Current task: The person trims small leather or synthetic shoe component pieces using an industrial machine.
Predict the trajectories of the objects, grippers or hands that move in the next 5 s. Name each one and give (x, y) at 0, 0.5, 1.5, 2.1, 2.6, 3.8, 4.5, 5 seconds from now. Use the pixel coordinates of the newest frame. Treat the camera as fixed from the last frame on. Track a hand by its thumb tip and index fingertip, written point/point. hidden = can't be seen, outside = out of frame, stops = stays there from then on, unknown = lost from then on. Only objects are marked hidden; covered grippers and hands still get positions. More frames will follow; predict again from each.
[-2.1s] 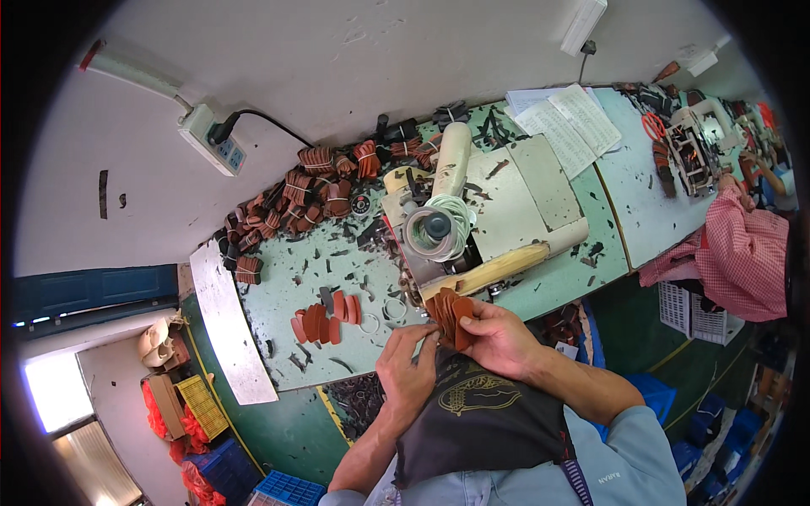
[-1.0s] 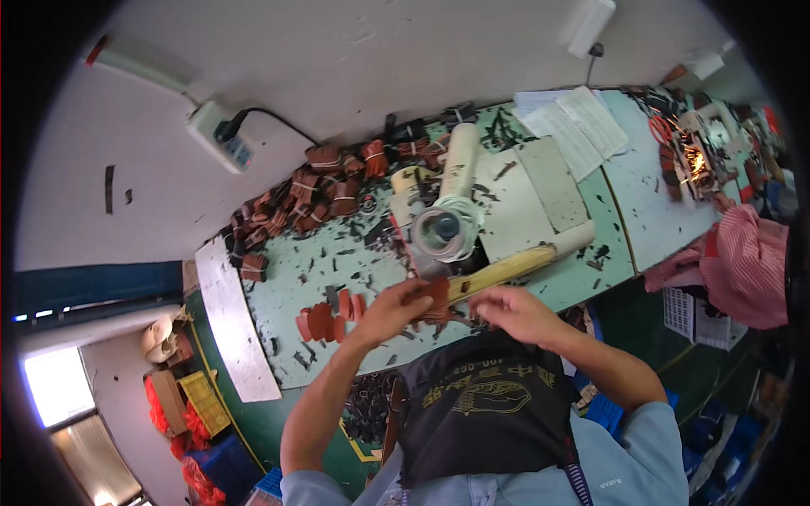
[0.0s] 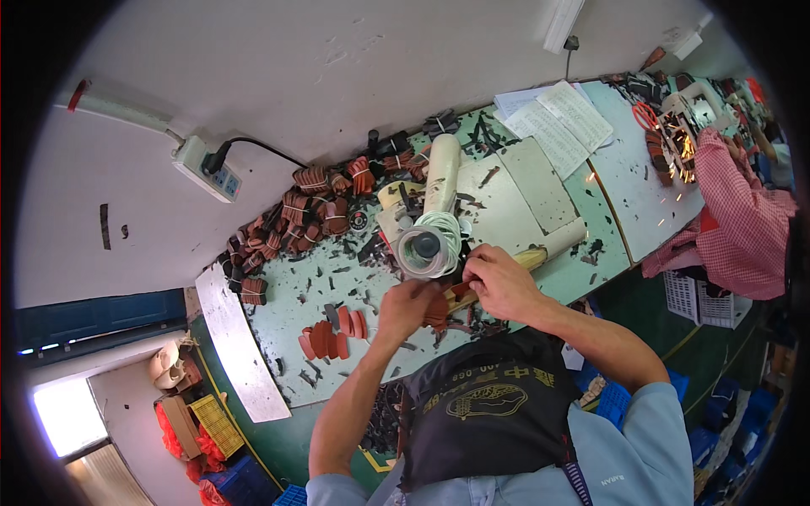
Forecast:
stack of reddish-brown leather pieces: (437, 307) (428, 307) (402, 299) (426, 307) (423, 308) (425, 307) (446, 291) (451, 291)
left hand: (434, 284)/(428, 286) (427, 291)/(426, 293) (400, 285)/(405, 292) (425, 293)/(426, 292) (420, 297)/(421, 297) (420, 294)/(419, 296) (431, 292)/(429, 285) (432, 290)/(432, 291)

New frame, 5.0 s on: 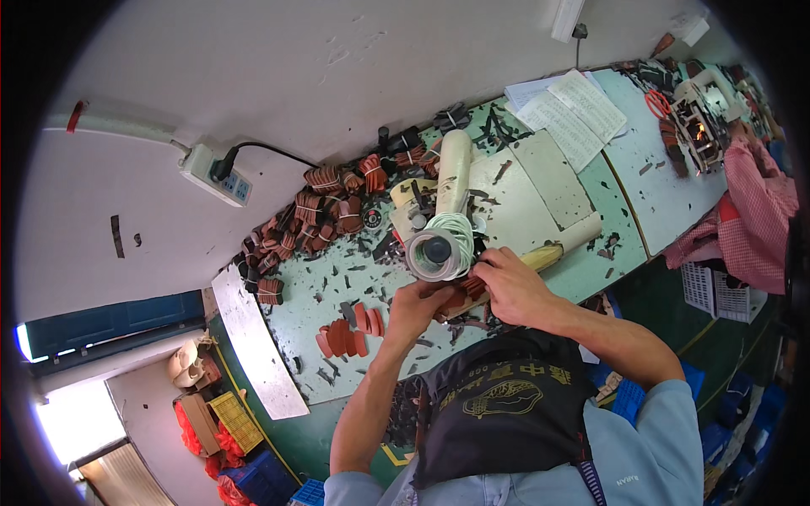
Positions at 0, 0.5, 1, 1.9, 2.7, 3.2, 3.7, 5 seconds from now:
stack of reddish-brown leather pieces: (466, 290) (473, 283) (495, 269) (533, 200) stops
stack of reddish-brown leather pieces: (366, 321) (366, 321) (366, 321) (366, 321) (368, 309) (372, 319) (379, 337) (375, 358)
left hand: (447, 288)/(447, 289) (441, 290)/(442, 286) (417, 296)/(415, 291) (375, 364)/(372, 362) (359, 307)/(349, 304) (374, 318)/(371, 315) (379, 344)/(376, 333) (348, 340)/(345, 338)
right hand: (495, 288)/(479, 271) (495, 290)/(480, 269) (521, 278)/(501, 250) (452, 332)/(448, 323) (381, 314)/(386, 302) (377, 319)/(381, 310) (385, 327)/(381, 321) (390, 361)/(385, 350)

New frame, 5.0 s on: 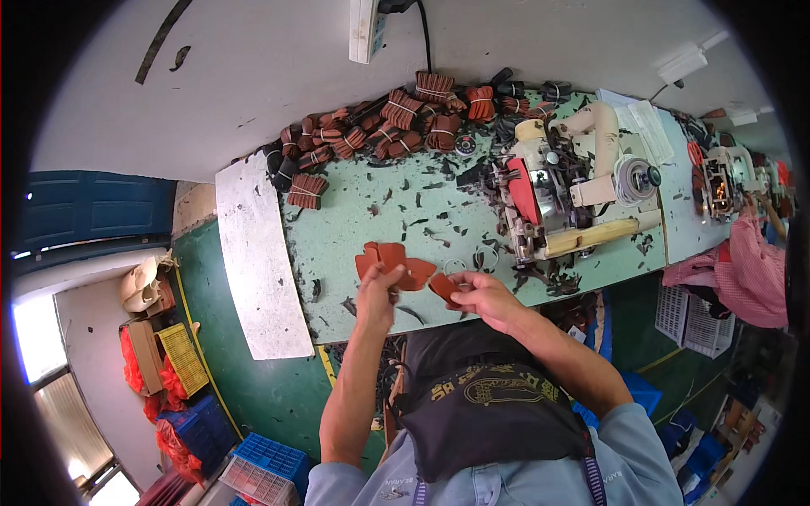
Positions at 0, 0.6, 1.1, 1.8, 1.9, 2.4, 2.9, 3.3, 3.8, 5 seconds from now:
stack of reddish-brown leather pieces: (445, 290) (514, 309) (575, 318) (564, 247) (548, 245) (553, 244) (555, 243) (558, 239) (557, 235) (567, 229)
left hand: (401, 267)/(395, 264) (477, 316)/(472, 281) (552, 330)/(539, 297) (539, 241)/(534, 240) (533, 235)/(527, 242) (533, 237)/(527, 238) (538, 232)/(531, 236) (537, 235)/(529, 234) (539, 232)/(530, 229) (535, 229)/(534, 222)
right hand: (453, 297)/(445, 285) (521, 318)/(512, 300) (560, 332)/(549, 296) (560, 245)/(557, 248) (572, 234)/(573, 232) (580, 233)/(578, 224) (579, 232)/(575, 223) stops

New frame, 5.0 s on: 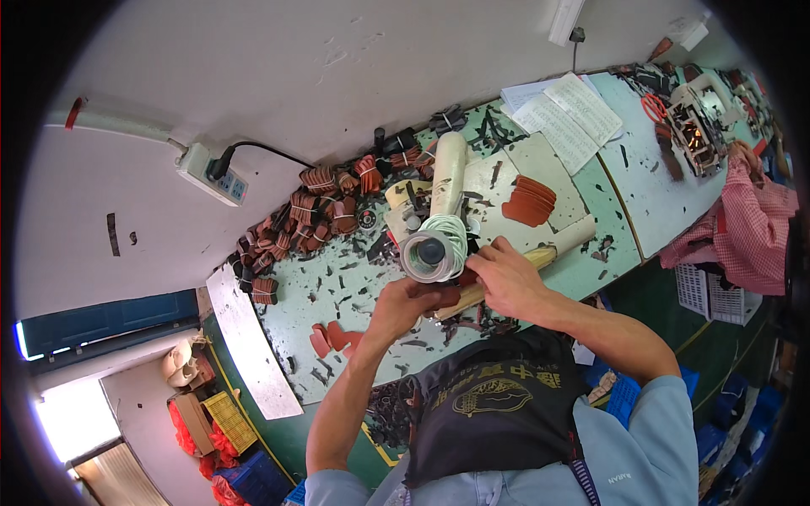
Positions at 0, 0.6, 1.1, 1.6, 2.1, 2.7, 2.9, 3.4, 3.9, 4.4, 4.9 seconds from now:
stack of reddish-brown leather pieces: (449, 290) (468, 280) (486, 278) (479, 301) (432, 308) (434, 306) (441, 308) (446, 303) (446, 300) stops
left hand: (433, 290)/(435, 281) (429, 292)/(430, 288) (440, 285)/(437, 284) (478, 329)/(453, 294) (432, 303)/(436, 295) (430, 295)/(433, 296) (440, 291)/(437, 293) stops
right hand: (485, 281)/(473, 269) (492, 284)/(481, 272) (498, 278)/(481, 268) (480, 304)/(465, 286) (475, 303)/(472, 296) (488, 282)/(484, 275) (483, 283)/(478, 278) (482, 281)/(475, 273) stops

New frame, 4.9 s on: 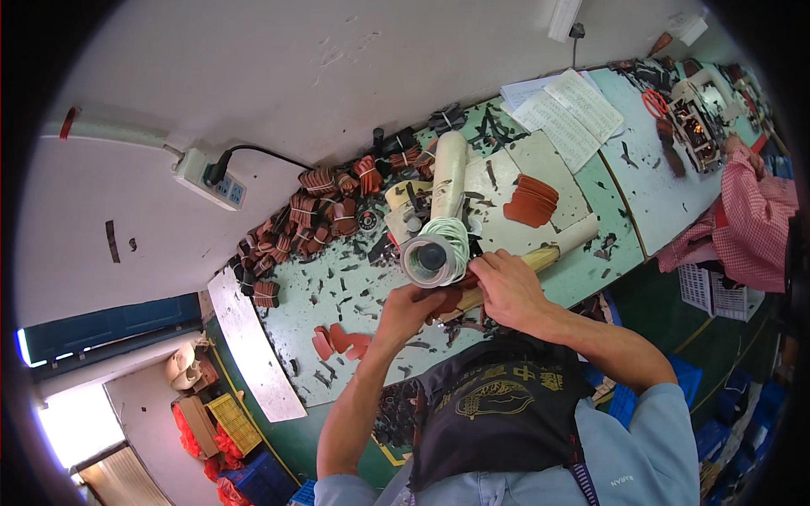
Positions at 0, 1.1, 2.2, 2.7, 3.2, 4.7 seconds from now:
stack of reddish-brown leather pieces: (451, 296) (475, 291) (519, 209) hidden hidden hidden
left hand: (439, 293)/(439, 289) (438, 293)/(437, 289) (396, 337)/(396, 333) (328, 350)/(320, 352) (342, 335)/(330, 337) (347, 343)/(347, 329)
right hand: (486, 286)/(476, 270) (493, 288)/(479, 274) (532, 223)/(534, 189) (383, 345)/(382, 335) (378, 333)/(376, 324) (358, 326)/(357, 317)

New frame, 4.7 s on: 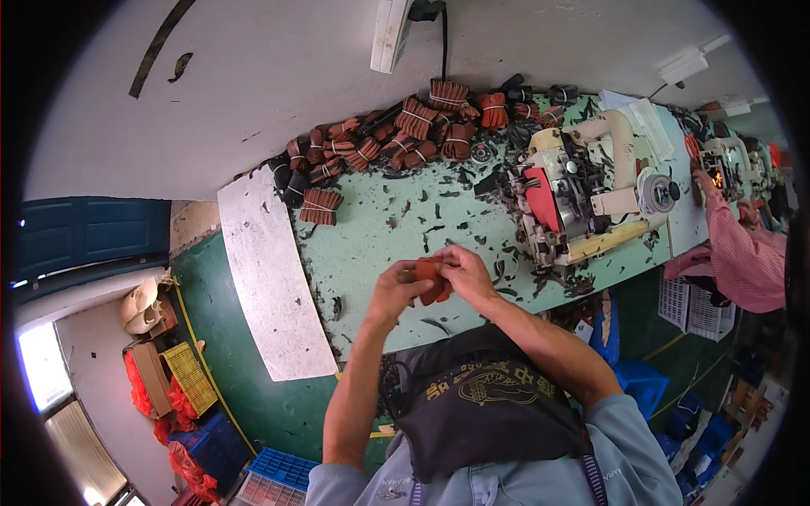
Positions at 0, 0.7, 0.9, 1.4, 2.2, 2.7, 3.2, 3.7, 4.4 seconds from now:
stack of reddish-brown leather pieces: (432, 280) (468, 294) (470, 296) (471, 297) (468, 299) (505, 327) (575, 340) (580, 283) (563, 241)
left hand: (426, 282)/(419, 268) (439, 293)/(435, 276) (444, 292)/(439, 271) (441, 290)/(439, 272) (412, 282)/(405, 267) (467, 321)/(476, 305) (544, 355)/(546, 334) (550, 289)/(544, 276) (543, 233)/(536, 241)
right hand: (440, 264)/(435, 255) (473, 297)/(469, 284) (470, 298)/(469, 287) (469, 298)/(469, 287) (464, 298)/(458, 287) (499, 328)/(492, 309) (558, 353)/(551, 323) (562, 289)/(564, 275) (589, 233)/(589, 216)

